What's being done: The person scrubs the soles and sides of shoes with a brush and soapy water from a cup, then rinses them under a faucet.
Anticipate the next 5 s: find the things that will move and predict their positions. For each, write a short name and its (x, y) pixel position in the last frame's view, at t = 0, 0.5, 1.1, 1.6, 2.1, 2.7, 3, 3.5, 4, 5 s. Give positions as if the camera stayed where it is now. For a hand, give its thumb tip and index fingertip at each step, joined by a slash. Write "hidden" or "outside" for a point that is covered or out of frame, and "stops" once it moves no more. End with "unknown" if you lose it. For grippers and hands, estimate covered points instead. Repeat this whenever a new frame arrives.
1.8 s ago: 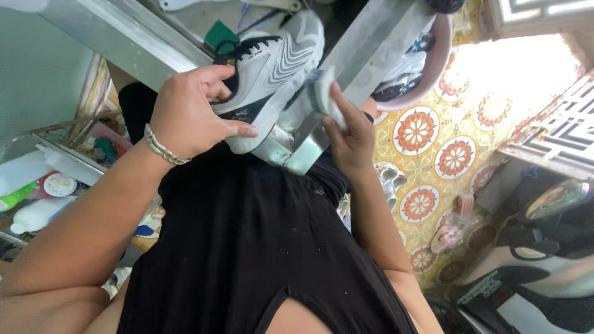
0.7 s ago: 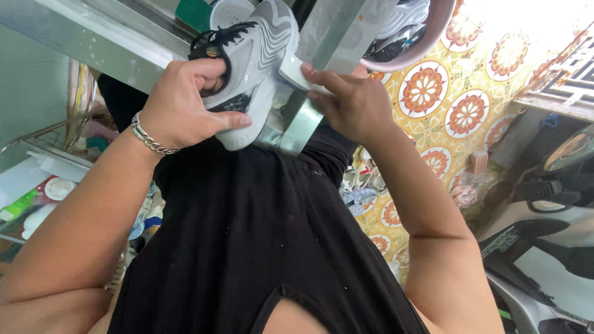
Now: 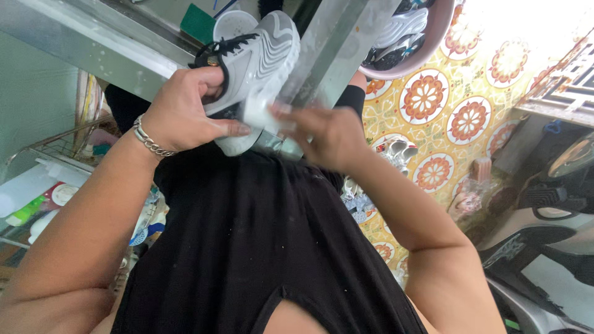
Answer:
grey and white sneaker with black laces: (252, 79) (208, 59) (80, 65) (89, 41) (95, 51) (85, 47) (111, 52) (155, 71) (149, 69) (227, 88)
white curved-handle brush with blue bristles: (267, 113) (328, 19) outside (247, 9) stops
pale blue round-headed scrub brush: hidden hidden outside outside (174, 18) outside (217, 34) hidden hidden (291, 48)
left hand: (249, 131)/(232, 99) (198, 136)/(188, 110) (76, 114)/(47, 127) (90, 85)/(71, 89) (49, 55)/(85, 56) outside/(37, 9) outside/(73, 30) (63, 47)/(147, 40) (65, 50)/(144, 41) (175, 53)/(225, 66)
right hand: (286, 135)/(274, 110) (324, 46)/(329, 12) outside (170, 16)/outside (180, 27)/outside outside (213, 45)/(211, 30) (199, 55)/(196, 43) (234, 56)/(234, 56) (291, 75)/(294, 47)

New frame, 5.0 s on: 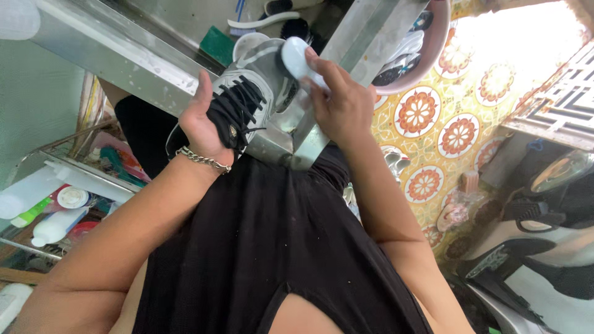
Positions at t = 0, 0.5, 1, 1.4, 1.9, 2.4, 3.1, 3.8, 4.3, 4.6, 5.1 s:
grey and white sneaker with black laces: (243, 100) (248, 96) (244, 93) (248, 95) (251, 90) (250, 92) (249, 86) (258, 80) (272, 95) (281, 101) (278, 109)
pale blue round-headed scrub brush: (304, 65) (272, 103) (272, 96) (287, 93) (269, 111) (298, 84) (280, 104) (328, 72) (338, 78) (346, 70) (319, 98)
left hand: (197, 69)/(241, 79) (200, 70)/(244, 68) (201, 67)/(246, 66) (208, 64)/(250, 66) (214, 62)/(255, 62) (213, 58)/(249, 68) (186, 50)/(258, 55) (174, 34)/(271, 53) (206, 63)/(283, 81) (218, 65)/(291, 94) (230, 74)/(293, 87)
right hand: (303, 89)/(307, 64) (285, 117)/(288, 87) (283, 118)/(286, 92) (294, 105)/(297, 81) (286, 120)/(291, 94) (302, 112)/(306, 88) (287, 114)/(298, 90) (310, 101)/(318, 81) (328, 97)/(339, 74) (331, 90)/(343, 69) (325, 109)/(330, 85)

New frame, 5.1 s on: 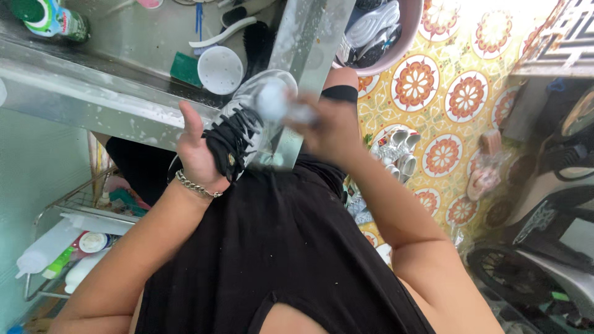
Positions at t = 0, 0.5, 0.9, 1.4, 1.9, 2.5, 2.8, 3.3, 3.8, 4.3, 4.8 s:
grey and white sneaker with black laces: (241, 125) (239, 125) (192, 122) (201, 121) (201, 123) (199, 127) (196, 126) (201, 124) (198, 122) (195, 122) (184, 100)
pale blue round-headed scrub brush: (280, 105) (261, 124) (284, 70) (259, 98) (251, 89) (263, 68) (256, 63) (257, 90) (255, 72) (282, 72) (296, 13)
left hand: (180, 104)/(254, 99) (190, 104)/(253, 101) (259, 155)/(253, 120) (268, 165)/(253, 106) (271, 165)/(255, 115) (275, 166)/(255, 107) (274, 164)/(254, 107) (275, 159)/(253, 102) (272, 157)/(257, 110) (270, 160)/(252, 104) (145, 124)/(181, 102)
right hand: (291, 113)/(290, 89) (279, 130)/(282, 104) (279, 89)/(284, 64) (272, 113)/(272, 85) (264, 109)/(257, 83) (268, 89)/(267, 65) (259, 86)/(259, 61) (269, 95)/(262, 71) (263, 94)/(261, 70) (280, 87)/(283, 60) (296, 36)/(300, 5)

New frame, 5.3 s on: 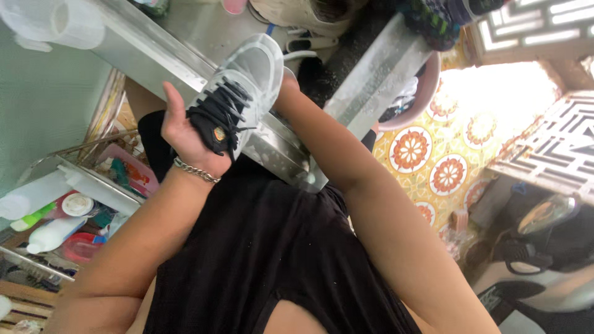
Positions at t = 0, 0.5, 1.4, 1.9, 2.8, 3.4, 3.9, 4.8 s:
grey and white sneaker with black laces: (232, 97) (232, 102) (275, 99) (275, 107) (255, 120) (256, 119) (185, 118) (256, 143)
pale blue round-headed scrub brush: (352, 62) (314, 62) (264, 139) (312, 98) (329, 93) (303, 109) (266, 85) (300, 119)
left hand: (161, 85)/(228, 80) (161, 78)/(230, 75) (191, 63)/(285, 70) (205, 72)/(299, 76) (303, 189)/(295, 124) (302, 170)/(297, 130) (190, 130)/(172, 112) (294, 124)/(293, 96)
right hand: (250, 88)/(249, 77) (319, 96)/(320, 56) (279, 160)/(282, 139) (311, 112)/(320, 96) (329, 105)/(338, 90) (321, 125)/(314, 105) (270, 91)/(270, 89) (305, 137)/(312, 117)

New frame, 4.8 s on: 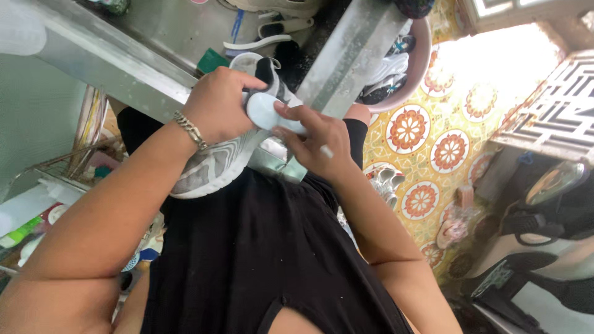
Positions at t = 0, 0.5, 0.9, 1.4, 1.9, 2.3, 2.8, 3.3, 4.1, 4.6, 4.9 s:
grey and white sneaker with black laces: (232, 144) (237, 143) (239, 145) (243, 148) (250, 145) (245, 145) (252, 144) (251, 143) (304, 112) (273, 93) (273, 95)
pale blue round-headed scrub brush: (273, 115) (290, 100) (278, 116) (275, 113) (310, 88) (269, 121) (307, 89) (301, 97) (343, 93) (282, 129) (279, 129)
left hand: (269, 120)/(266, 91) (272, 132)/(270, 96) (279, 134)/(275, 91) (277, 137)/(277, 103) (280, 140)/(279, 105) (274, 139)/(273, 105) (280, 142)/(275, 98) (281, 149)/(283, 103) (272, 139)/(288, 125) (277, 133)/(280, 102) (283, 136)/(282, 107)
right hand: (281, 133)/(285, 111) (294, 115)/(302, 96) (291, 130)/(294, 110) (289, 125)/(292, 108) (307, 97)/(315, 78) (284, 141)/(286, 119) (305, 99)/(317, 80) (303, 110)/(312, 91) (347, 110)/(357, 96) (291, 147)/(299, 125) (288, 148)/(298, 127)

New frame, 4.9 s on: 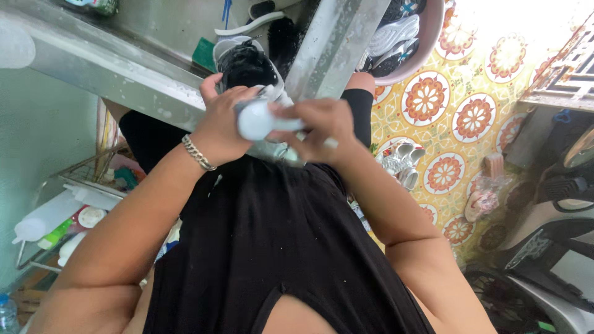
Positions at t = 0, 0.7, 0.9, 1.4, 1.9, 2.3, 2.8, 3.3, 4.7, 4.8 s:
grey and white sneaker with black laces: (255, 85) (247, 94) (243, 87) (247, 93) (243, 99) (244, 85) (242, 84) (248, 93) (254, 90) (251, 84)
pale blue round-headed scrub brush: (265, 122) (284, 96) (264, 121) (244, 146) (265, 90) (249, 142) (262, 135) (292, 106) (304, 104) (277, 128)
left hand: (272, 127)/(267, 97) (268, 153)/(248, 117) (264, 151)/(246, 112) (255, 154)/(243, 119) (254, 156)/(246, 118) (259, 146)/(244, 105) (262, 144)/(249, 93) (264, 141)/(255, 92) (278, 141)/(263, 102) (272, 141)/(264, 102)
right hand: (277, 140)/(284, 117) (280, 105)/(286, 80) (274, 137)/(274, 109) (264, 163)/(261, 137) (267, 107)/(274, 81) (270, 156)/(266, 130) (276, 151)/(277, 125) (292, 118)/(298, 95) (298, 118)/(310, 97) (293, 141)/(291, 114)

